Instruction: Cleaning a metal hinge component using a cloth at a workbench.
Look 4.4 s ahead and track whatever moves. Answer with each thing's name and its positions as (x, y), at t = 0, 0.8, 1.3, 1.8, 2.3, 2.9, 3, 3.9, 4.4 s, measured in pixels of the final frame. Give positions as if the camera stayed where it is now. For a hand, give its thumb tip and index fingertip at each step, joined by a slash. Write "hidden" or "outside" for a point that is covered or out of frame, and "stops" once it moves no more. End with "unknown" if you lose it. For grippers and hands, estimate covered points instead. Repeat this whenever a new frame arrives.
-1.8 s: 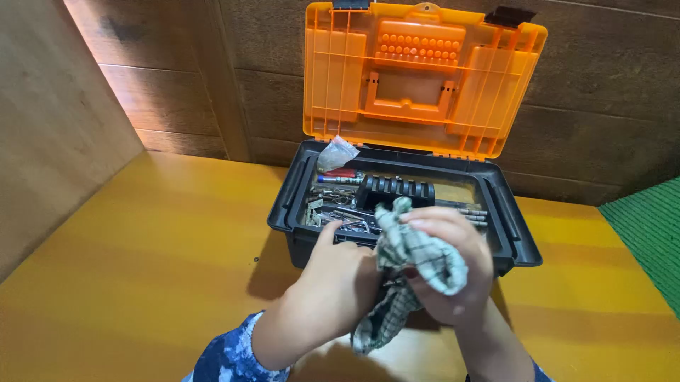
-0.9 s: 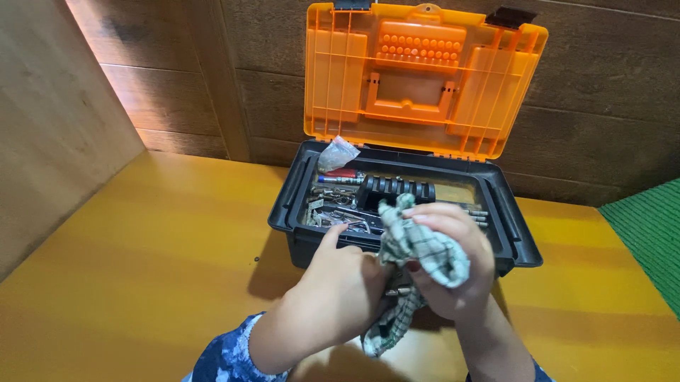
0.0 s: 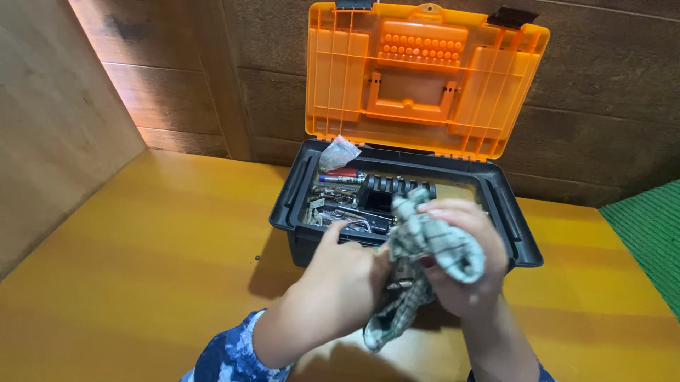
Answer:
green and white checkered cloth: (423, 257) (414, 257) (414, 257) (418, 256) (410, 258) (418, 256) (406, 262) (421, 256) (407, 259)
left hand: (386, 279)/(386, 268) (380, 277)/(380, 273) (380, 278)/(381, 280) (383, 277)/(391, 235) (380, 280)/(379, 283) (377, 272)/(387, 224) (378, 281)/(380, 285) (381, 276)/(390, 225) (377, 280)/(374, 279)
right hand: (425, 262)/(430, 214) (407, 264)/(418, 218) (409, 266)/(417, 220) (412, 259)/(423, 216) (407, 269)/(413, 220) (414, 258)/(425, 218) (400, 267)/(408, 225) (416, 257)/(427, 218) (400, 265)/(409, 220)

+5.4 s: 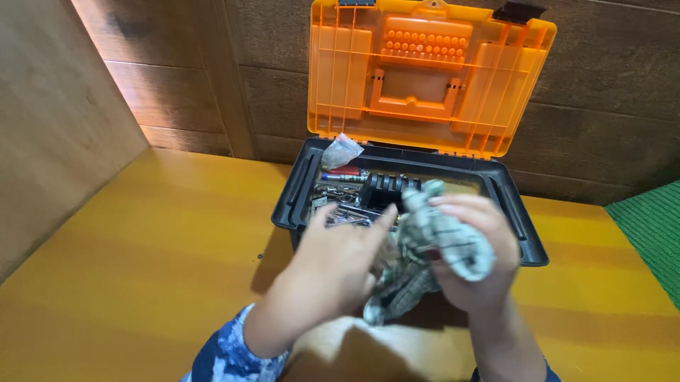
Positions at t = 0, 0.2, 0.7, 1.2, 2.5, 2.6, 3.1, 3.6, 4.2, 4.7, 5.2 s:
green and white checkered cloth: (428, 248) (441, 245) (376, 266) (402, 286) (388, 287) (386, 286) (385, 285) (385, 283) (416, 283) (393, 326) (399, 331)
metal hinge: (385, 260) (314, 192) (329, 224) (373, 238) (370, 232) (367, 228) (367, 226) (364, 224) (331, 236) (347, 281) (364, 274)
left hand: (372, 270)/(388, 204) (318, 176)/(351, 137) (322, 210)/(355, 166) (400, 250)/(431, 197) (390, 249)/(406, 191) (388, 244)/(400, 196) (390, 241)/(400, 200) (386, 239)/(395, 198) (361, 232)/(350, 197) (394, 278)/(375, 252) (406, 281)/(398, 250)
right hand: (427, 255)/(443, 211) (459, 238)/(479, 202) (369, 281)/(375, 239) (393, 285)/(395, 234) (368, 289)/(377, 248) (372, 286)/(380, 244) (370, 285)/(375, 242) (371, 284)/(376, 240) (448, 285)/(441, 236) (417, 367)/(405, 361) (414, 363)/(411, 357)

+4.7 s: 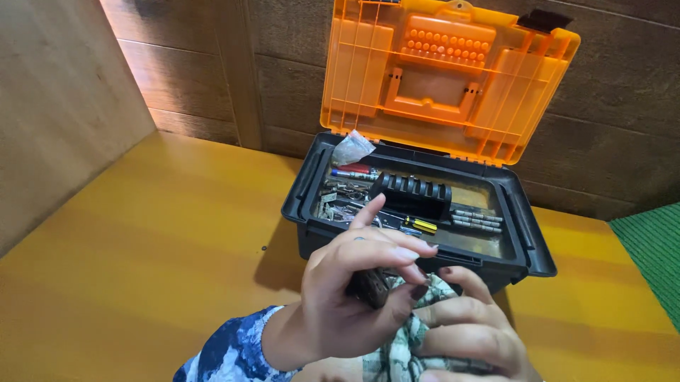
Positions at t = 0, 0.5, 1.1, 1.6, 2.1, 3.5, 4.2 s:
green and white checkered cloth: (409, 334) (413, 339) (407, 297) (429, 271) (418, 282) (387, 288) (398, 290)
metal hinge: (370, 286) (386, 280) (387, 233) (371, 236) (396, 224) (357, 218) (322, 246)
left hand: (419, 286)/(403, 259) (428, 289)/(426, 257) (399, 244)/(424, 193) (362, 222)/(393, 169) (395, 213)/(384, 152) (372, 214)/(383, 171) (263, 221)/(280, 176)
right hand: (433, 379)/(420, 371) (428, 373)/(425, 367) (393, 290)/(395, 264) (429, 262)/(440, 226) (416, 259)/(414, 227) (375, 283)/(373, 244) (403, 295)/(402, 250)

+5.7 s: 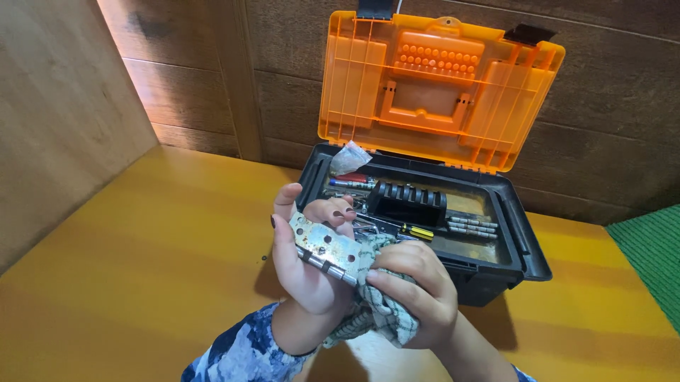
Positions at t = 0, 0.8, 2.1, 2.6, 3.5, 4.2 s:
green and white checkered cloth: (380, 302) (378, 305) (399, 289) (443, 269) (418, 294) (416, 293)
metal hinge: (325, 249) (331, 252) (379, 239) (354, 259) (392, 252) (390, 253)
left hand: (277, 215)/(301, 184) (273, 219)/(298, 185) (371, 222)/(378, 165) (363, 225)/(415, 227) (415, 258)/(448, 231) (414, 261)/(444, 233)
right hand: (362, 302)/(365, 277) (363, 306)/(369, 284) (397, 267)/(400, 244) (477, 267)/(475, 224) (408, 297)/(416, 258) (401, 297)/(413, 256)

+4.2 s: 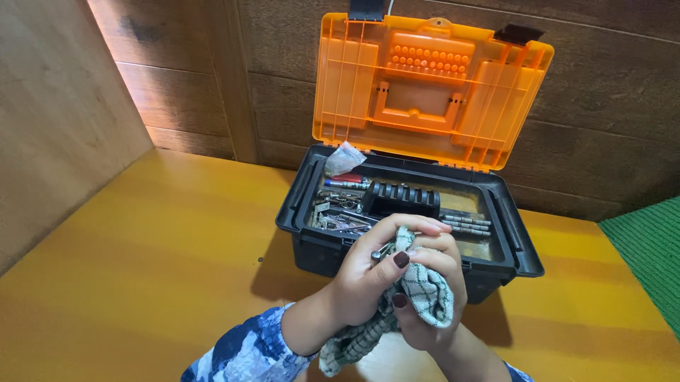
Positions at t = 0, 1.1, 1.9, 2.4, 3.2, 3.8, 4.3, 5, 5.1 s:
green and white checkered cloth: (409, 292) (430, 262) (404, 250) (409, 252) (473, 232) (388, 277) (382, 281) (392, 278) (392, 281)
metal hinge: (382, 253) (379, 277) (382, 255) (384, 241) (378, 255) (361, 239) (360, 242) (363, 249) (363, 250)
left hand: (406, 260)/(435, 232) (375, 284)/(425, 214) (374, 244)/(389, 176) (371, 241)/(385, 172) (399, 250)/(379, 175) (386, 243)/(392, 184) (372, 252)/(399, 202) (378, 246)/(402, 212) (374, 247)/(400, 215)
right hand: (395, 296)/(405, 255) (436, 252)/(469, 228) (393, 248)/(401, 225) (402, 251)/(411, 225) (493, 238)/(535, 210) (343, 327)/(405, 266) (343, 328)/(384, 281) (366, 299)/(394, 257) (367, 303)/(393, 260)

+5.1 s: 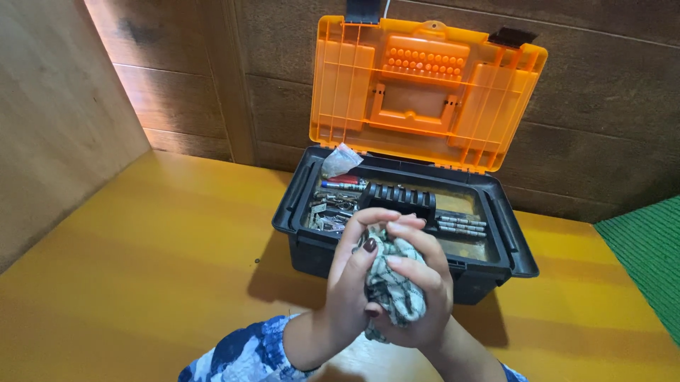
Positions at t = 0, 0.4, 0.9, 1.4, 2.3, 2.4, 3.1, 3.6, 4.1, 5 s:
left hand: (371, 248)/(397, 217) (380, 255)/(404, 224) stops

